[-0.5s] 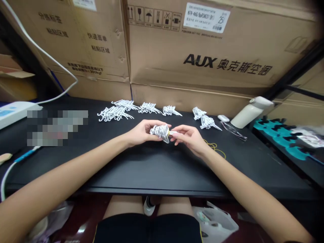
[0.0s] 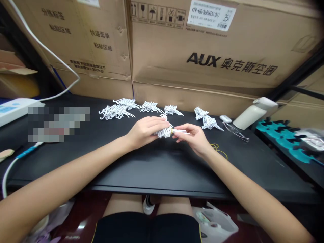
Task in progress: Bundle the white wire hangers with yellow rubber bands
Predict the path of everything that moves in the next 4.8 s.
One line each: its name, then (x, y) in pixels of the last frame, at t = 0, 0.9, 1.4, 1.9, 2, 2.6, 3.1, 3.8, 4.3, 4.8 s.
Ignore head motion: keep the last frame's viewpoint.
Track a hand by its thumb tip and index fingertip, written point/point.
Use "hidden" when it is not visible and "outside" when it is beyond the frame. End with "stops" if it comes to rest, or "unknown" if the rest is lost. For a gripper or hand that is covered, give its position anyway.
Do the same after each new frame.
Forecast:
bundle of white wire hangers: (165, 131) (163, 133) (161, 133) (159, 135) (159, 135) (161, 135) (160, 138) (156, 135) (157, 138) (158, 139)
left hand: (163, 134)/(170, 130) (167, 139)/(170, 129) (167, 128)/(169, 126) (164, 123)/(168, 123) (165, 124)/(169, 124) (166, 123)/(167, 120) (167, 123)/(169, 124) (159, 122)/(164, 122) (162, 125)/(166, 126) (162, 125)/(166, 129)
right hand: (175, 135)/(174, 130) (175, 133)/(171, 132) (178, 127)/(174, 131) (175, 131)/(179, 132) (176, 132)/(183, 132) (165, 140)/(169, 144) (163, 147)/(162, 146) (173, 137)/(187, 144) (170, 140)/(171, 132) (173, 140)/(167, 138)

